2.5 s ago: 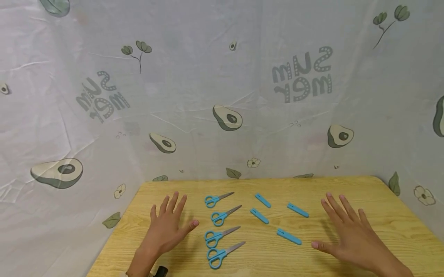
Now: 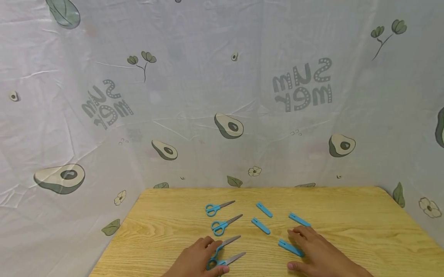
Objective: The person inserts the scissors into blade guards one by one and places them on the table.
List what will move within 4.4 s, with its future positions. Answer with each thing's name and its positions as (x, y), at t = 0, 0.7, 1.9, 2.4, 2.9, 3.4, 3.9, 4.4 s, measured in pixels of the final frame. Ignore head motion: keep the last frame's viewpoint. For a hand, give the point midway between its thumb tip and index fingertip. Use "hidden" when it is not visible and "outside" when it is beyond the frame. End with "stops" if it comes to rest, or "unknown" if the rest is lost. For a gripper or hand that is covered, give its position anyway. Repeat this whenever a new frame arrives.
blue-handled scissors: (226, 263) (226, 263) (225, 264) (226, 265) (225, 265) (224, 264) (221, 244) (224, 229)
blue blade guard: (291, 248) (291, 248) (290, 248) (292, 249) (292, 246) (293, 243) (297, 233) (298, 228)
left hand: (229, 254) (232, 262) (226, 268) (226, 269) (226, 267) (226, 265) (224, 246) (228, 231)
right hand: (290, 248) (289, 249) (288, 251) (291, 252) (292, 249) (291, 244) (296, 234) (297, 230)

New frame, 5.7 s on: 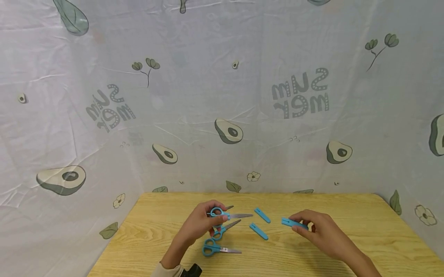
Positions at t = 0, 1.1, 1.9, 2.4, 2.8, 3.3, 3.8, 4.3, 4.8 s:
blue-handled scissors: (230, 216) (233, 220) (236, 220) (238, 221) (239, 223) (240, 223) (241, 225) stops
blue blade guard: (295, 224) (290, 226) (284, 223) (281, 226) (280, 228) (278, 228) (277, 228) (275, 230) (273, 231)
left hand: (232, 215) (234, 218) (236, 218) (238, 219) (240, 221) (241, 221) (243, 223) stops
right hand: (294, 224) (289, 225) (283, 223) (280, 226) (279, 227) (278, 227) (277, 228) (275, 229) (273, 229)

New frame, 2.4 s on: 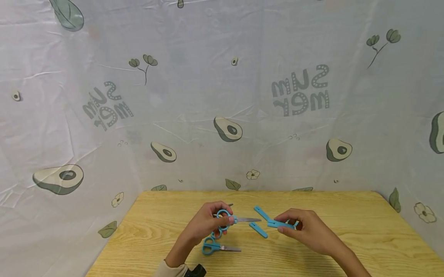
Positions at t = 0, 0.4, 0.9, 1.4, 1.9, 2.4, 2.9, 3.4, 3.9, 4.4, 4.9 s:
blue-handled scissors: (237, 220) (238, 222) (239, 222) (241, 224) (241, 224) (242, 225) (244, 226) stops
blue blade guard: (281, 225) (279, 226) (278, 226) (277, 227) (275, 229) (273, 229) (272, 229) (272, 230) (268, 231) stops
left hand: (238, 218) (239, 220) (240, 220) (242, 221) (242, 222) (243, 222) (246, 223) (247, 224) stops
right hand: (280, 224) (279, 225) (277, 226) (276, 227) (274, 228) (272, 228) (272, 228) (271, 230) (268, 230) stops

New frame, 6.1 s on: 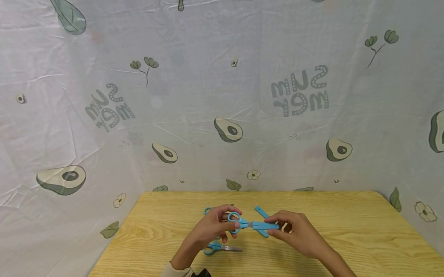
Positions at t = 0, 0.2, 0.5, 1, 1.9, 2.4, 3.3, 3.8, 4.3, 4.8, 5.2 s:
blue-handled scissors: (246, 224) (246, 224) (246, 224) (246, 224) (248, 224) (250, 225) (251, 228) (251, 230) (251, 236) (251, 240) (250, 246)
blue blade guard: (266, 226) (266, 226) (266, 226) (267, 226) (268, 227) (268, 228) (267, 230) (267, 231) (267, 237) (268, 242) (266, 247)
left hand: (245, 219) (246, 220) (246, 220) (247, 221) (250, 221) (251, 222) (254, 224) (253, 227) (253, 233) (253, 238) (250, 242)
right hand: (270, 227) (270, 226) (269, 227) (269, 227) (268, 227) (267, 228) (265, 229) (265, 231) (266, 237) (267, 242) (266, 247)

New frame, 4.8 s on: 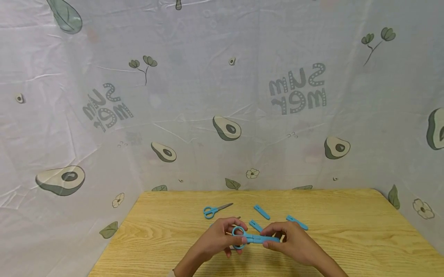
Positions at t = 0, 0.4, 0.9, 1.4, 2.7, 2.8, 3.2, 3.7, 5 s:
blue-handled scissors: (250, 239) (249, 244) (251, 249) (253, 252) (251, 265) (250, 265) (251, 267) (251, 270) (249, 276)
blue blade guard: (266, 240) (265, 245) (267, 251) (269, 255) (266, 267) (266, 267) (266, 270) (265, 273) outside
left hand: (252, 236) (249, 240) (250, 245) (252, 250) (249, 260) (249, 261) (248, 262) (247, 264) (242, 269)
right hand: (266, 240) (265, 245) (269, 253) (273, 258) (275, 268) (275, 269) (276, 271) (275, 273) outside

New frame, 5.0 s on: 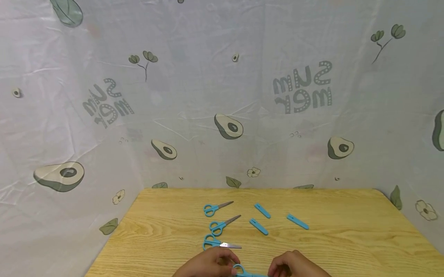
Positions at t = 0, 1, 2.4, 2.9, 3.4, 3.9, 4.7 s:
left hand: (242, 267) (243, 271) (238, 263) (226, 252) (221, 243) (217, 236) (216, 235)
right hand: outside outside outside (278, 273) (282, 266) (293, 258) (294, 253)

